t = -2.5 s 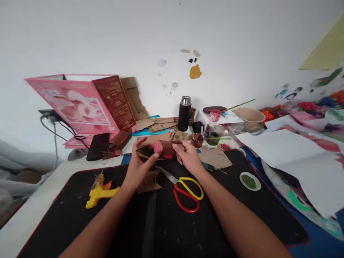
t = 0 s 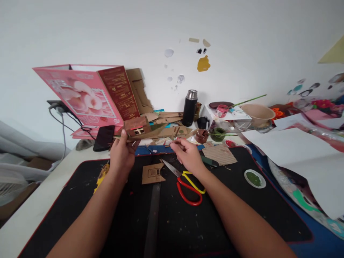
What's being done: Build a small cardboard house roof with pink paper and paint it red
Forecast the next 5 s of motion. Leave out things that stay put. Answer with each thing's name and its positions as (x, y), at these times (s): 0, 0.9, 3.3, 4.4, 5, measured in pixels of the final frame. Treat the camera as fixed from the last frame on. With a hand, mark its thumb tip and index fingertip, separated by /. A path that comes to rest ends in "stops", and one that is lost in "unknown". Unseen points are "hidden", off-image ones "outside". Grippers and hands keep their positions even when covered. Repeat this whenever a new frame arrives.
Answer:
small brown painted cardboard house: (138, 131) (138, 131) (150, 153) stops
pink-faced cardboard piece: (153, 173) (150, 169) (165, 147) (171, 139) (165, 145)
left hand: (125, 128)/(128, 129) (127, 130)/(131, 129) (151, 141)/(153, 142) (148, 141)/(151, 142) (149, 140)/(154, 141)
right hand: (171, 143)/(170, 146) (157, 163)/(156, 167) (173, 141)/(171, 148) (177, 137)/(177, 143) (172, 142)/(174, 147)

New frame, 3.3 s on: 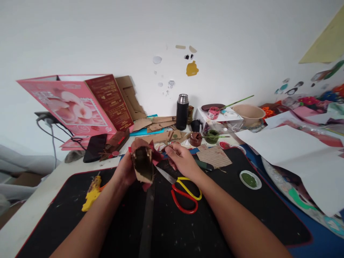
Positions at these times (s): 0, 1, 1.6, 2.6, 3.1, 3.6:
pink-faced cardboard piece: (156, 153) (163, 145) (155, 152) (150, 161) stops
right hand: (164, 147)/(163, 154) (169, 143)/(169, 148) (163, 148)/(165, 153) (156, 158)/(162, 164) (156, 159)/(160, 163) (155, 162)/(159, 165)

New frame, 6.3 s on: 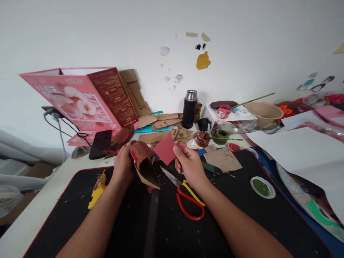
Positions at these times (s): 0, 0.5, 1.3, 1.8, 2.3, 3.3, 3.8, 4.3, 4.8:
small brown painted cardboard house: (144, 162) (146, 164) (159, 160) (159, 160) (159, 160) (148, 149) (151, 148) (151, 151) (152, 152)
pink-faced cardboard piece: (166, 148) (165, 150) (168, 149) (171, 145) (172, 145) (172, 145) (172, 145) (170, 147) (169, 149)
left hand: (135, 143)/(134, 144) (136, 141)/(138, 141) (130, 140)/(125, 136) (136, 143)/(132, 138) unknown
right hand: (174, 145)/(174, 153) (172, 147)/(172, 152) (174, 146)/(174, 154) (179, 142)/(180, 152) (180, 142)/(183, 153) (179, 142)/(182, 154) (180, 141)/(183, 154) (178, 143)/(179, 154) (175, 145)/(178, 156)

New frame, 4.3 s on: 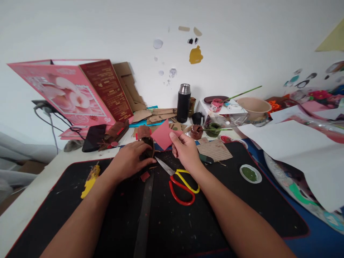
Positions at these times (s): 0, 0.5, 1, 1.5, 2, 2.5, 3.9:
small brown painted cardboard house: (145, 140) (146, 140) (145, 139) (145, 139) (143, 144) (144, 151) (147, 158)
pink-faced cardboard piece: (163, 135) (162, 137) (159, 140) (156, 144) (156, 143) (153, 149) (153, 152)
left hand: (155, 157)/(151, 152) (148, 146)/(146, 143) (144, 139)/(139, 126) (146, 139)/(140, 125) (142, 134)/(141, 131) (147, 139)/(147, 135) (149, 146)/(151, 139)
right hand: (170, 131)/(172, 143) (168, 134)/(171, 145) (164, 136)/(166, 146) (160, 141)/(160, 146) (162, 139)/(165, 148) (158, 143)/(169, 154) (155, 149)/(164, 155)

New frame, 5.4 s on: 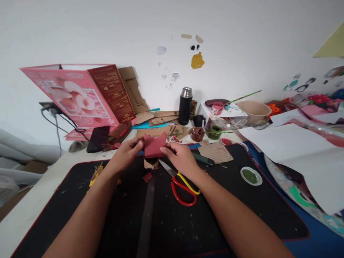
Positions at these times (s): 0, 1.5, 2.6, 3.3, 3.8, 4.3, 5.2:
small brown painted cardboard house: (152, 155) (151, 138) (154, 152) (153, 151) (153, 151) stops
pink-faced cardboard piece: (155, 146) (165, 147) (156, 142) stops
left hand: (148, 141)/(151, 140) (149, 149)/(158, 133) (152, 144)/(149, 134) stops
right hand: (160, 148)/(164, 155) (164, 152)/(160, 147) (164, 145)/(164, 148) stops

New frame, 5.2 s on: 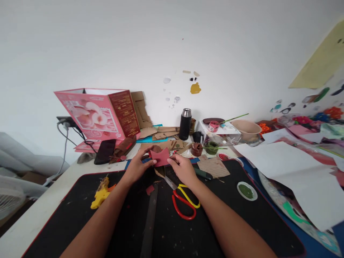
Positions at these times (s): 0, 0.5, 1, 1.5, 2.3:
pink-faced cardboard piece: (160, 157) (162, 156) (164, 151) (162, 153) (147, 145)
left hand: (157, 159)/(155, 147) (157, 158)/(155, 147) (152, 153)/(153, 151) (156, 156)/(153, 160) (144, 148)/(143, 153)

